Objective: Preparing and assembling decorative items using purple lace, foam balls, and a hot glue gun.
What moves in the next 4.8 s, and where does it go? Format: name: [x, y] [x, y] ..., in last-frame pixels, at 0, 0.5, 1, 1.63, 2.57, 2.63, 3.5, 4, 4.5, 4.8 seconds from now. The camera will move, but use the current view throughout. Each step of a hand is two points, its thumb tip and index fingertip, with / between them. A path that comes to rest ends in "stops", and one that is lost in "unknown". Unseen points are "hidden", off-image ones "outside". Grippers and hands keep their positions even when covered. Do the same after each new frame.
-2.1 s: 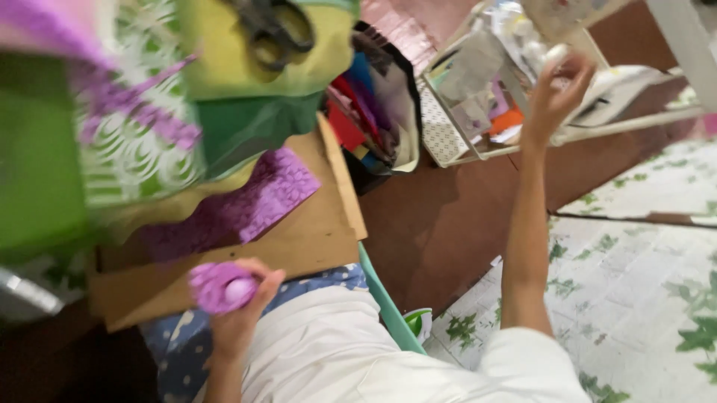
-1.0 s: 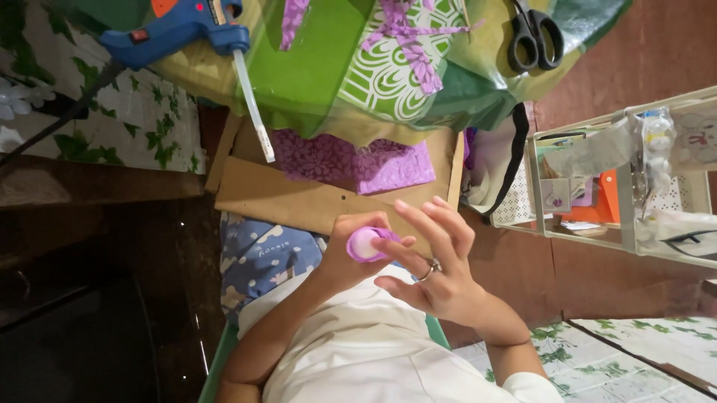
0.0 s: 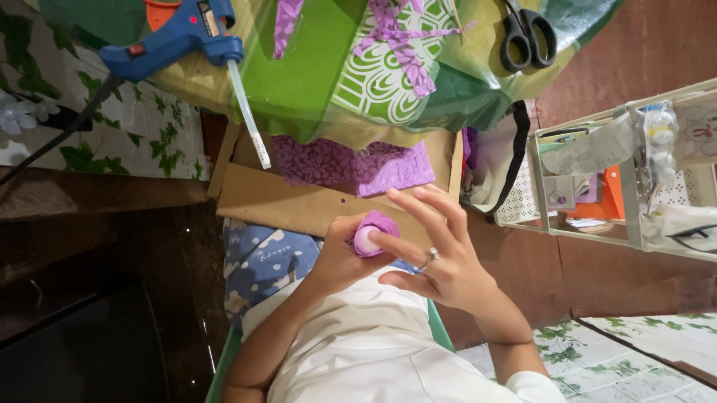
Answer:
purple lace cone: [375, 234] [375, 235] [376, 243] [341, 219] [292, 207] [289, 206] [134, 86] [119, 259] [26, 285] [123, 282]
white foam ball: [367, 238] [368, 238] [372, 245] [368, 203] hidden hidden hidden hidden hidden hidden
blue hot glue gun: [186, 37] [186, 37] [186, 37] [186, 37] [186, 37] [186, 37] [181, 31] [194, 149] [269, 226] [301, 293]
left hand: [403, 249]/[392, 243] [401, 249]/[394, 245] [407, 254]/[393, 248] [372, 236]/[359, 222] [344, 212]/[332, 200] [342, 211]/[328, 198] [168, 83]/[146, 67] [163, 218]/[140, 225] [142, 206]/[73, 217] [170, 214]/[149, 239]
right hand: [376, 281]/[372, 235] [374, 285]/[371, 236] [409, 252]/[400, 238] [378, 235]/[359, 195] outside unknown

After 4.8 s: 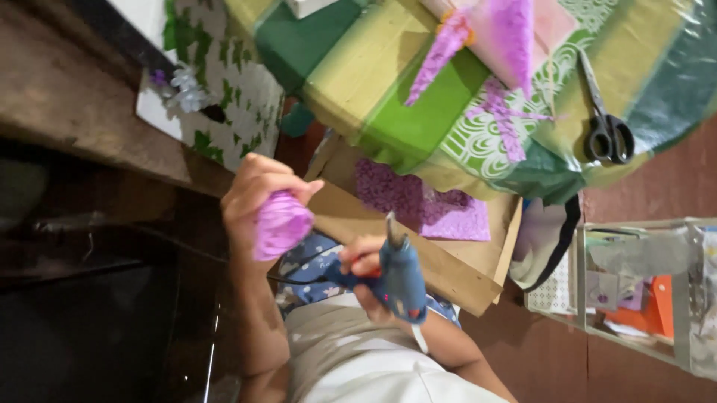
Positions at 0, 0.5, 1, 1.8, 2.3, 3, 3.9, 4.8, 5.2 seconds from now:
purple lace cone: [280, 224] [289, 222] [272, 204] [276, 212] [274, 206] [275, 209] [269, 206] [287, 198] [284, 197]
blue hot glue gun: [394, 280] [366, 302] [346, 282] [341, 282] [337, 283] [349, 278] [344, 278] stops
left hand: [328, 184]/[307, 198] [340, 203]/[311, 198] [302, 187]/[293, 184] [309, 189]/[297, 192] [305, 181]/[295, 186] [308, 202]/[300, 188] [300, 184]/[292, 181] [325, 198]/[285, 188] [322, 183]/[281, 182]
right hand: [357, 288]/[358, 270] [347, 323]/[335, 299] [327, 304]/[319, 289] [317, 300]/[326, 295] [315, 299]/[330, 300] [338, 313]/[328, 287] [324, 305]/[333, 295] [327, 307]/[328, 293] [323, 302]/[336, 293]

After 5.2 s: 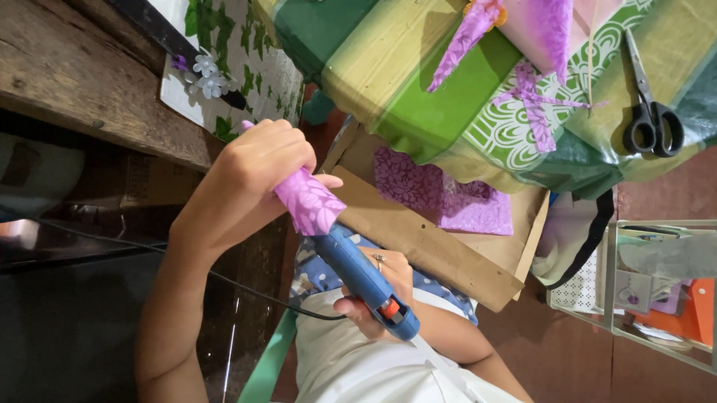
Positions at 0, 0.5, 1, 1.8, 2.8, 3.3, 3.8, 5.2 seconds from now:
purple lace cone: [304, 197] [302, 204] [285, 181] [341, 183] [389, 110] [351, 116] [328, 167] [381, 223]
white foam ball: hidden hidden hidden hidden outside outside hidden [379, 225]
blue hot glue gun: [361, 280] [372, 273] [394, 276] [406, 140] [395, 65] stops
left hand: [342, 184]/[300, 182] [337, 184]/[290, 194] [320, 189]/[290, 186] [356, 186]/[363, 162] [380, 110]/[376, 86] [357, 112]/[355, 80] [385, 144]/[371, 119] [426, 229]/[401, 234]
right hand: [341, 306]/[354, 295] [347, 296]/[355, 294] [378, 298]/[359, 261] [376, 197]/[382, 149] unknown

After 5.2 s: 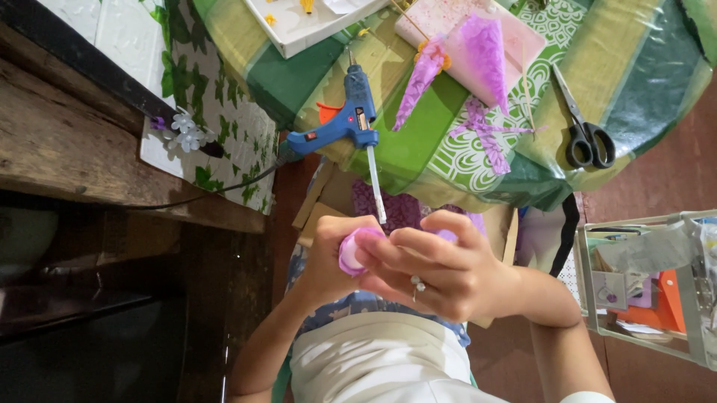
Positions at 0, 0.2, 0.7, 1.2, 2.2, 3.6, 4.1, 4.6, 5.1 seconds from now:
purple lace cone: [356, 251] [356, 232] [378, 226] [384, 221] [389, 212] [288, 147] [185, 147] [201, 152] [220, 159]
white foam ball: [355, 253] [353, 241] [374, 234] [375, 232] [381, 222] [284, 150] [191, 151] [204, 157] [224, 164]
blue hot glue gun: [350, 115] [350, 115] [350, 115] [350, 115] [350, 115] [338, 100] [233, 73] [253, 80] [282, 92]
left hand: [397, 252]/[375, 260] [396, 254]/[384, 245] [408, 262]/[400, 236] [413, 256]/[404, 232] [417, 249]/[410, 230] [313, 144]/[300, 134] [249, 150]/[221, 152] [258, 160]/[233, 164] [285, 166]/[255, 168]
right hand: [368, 274]/[370, 267] [360, 280]/[365, 247] [382, 266]/[381, 240] [400, 252]/[400, 234] [404, 235]/[407, 229] [455, 226]/[451, 211] [439, 229]/[433, 215] [425, 233]/[419, 223] [390, 226]/[383, 213]

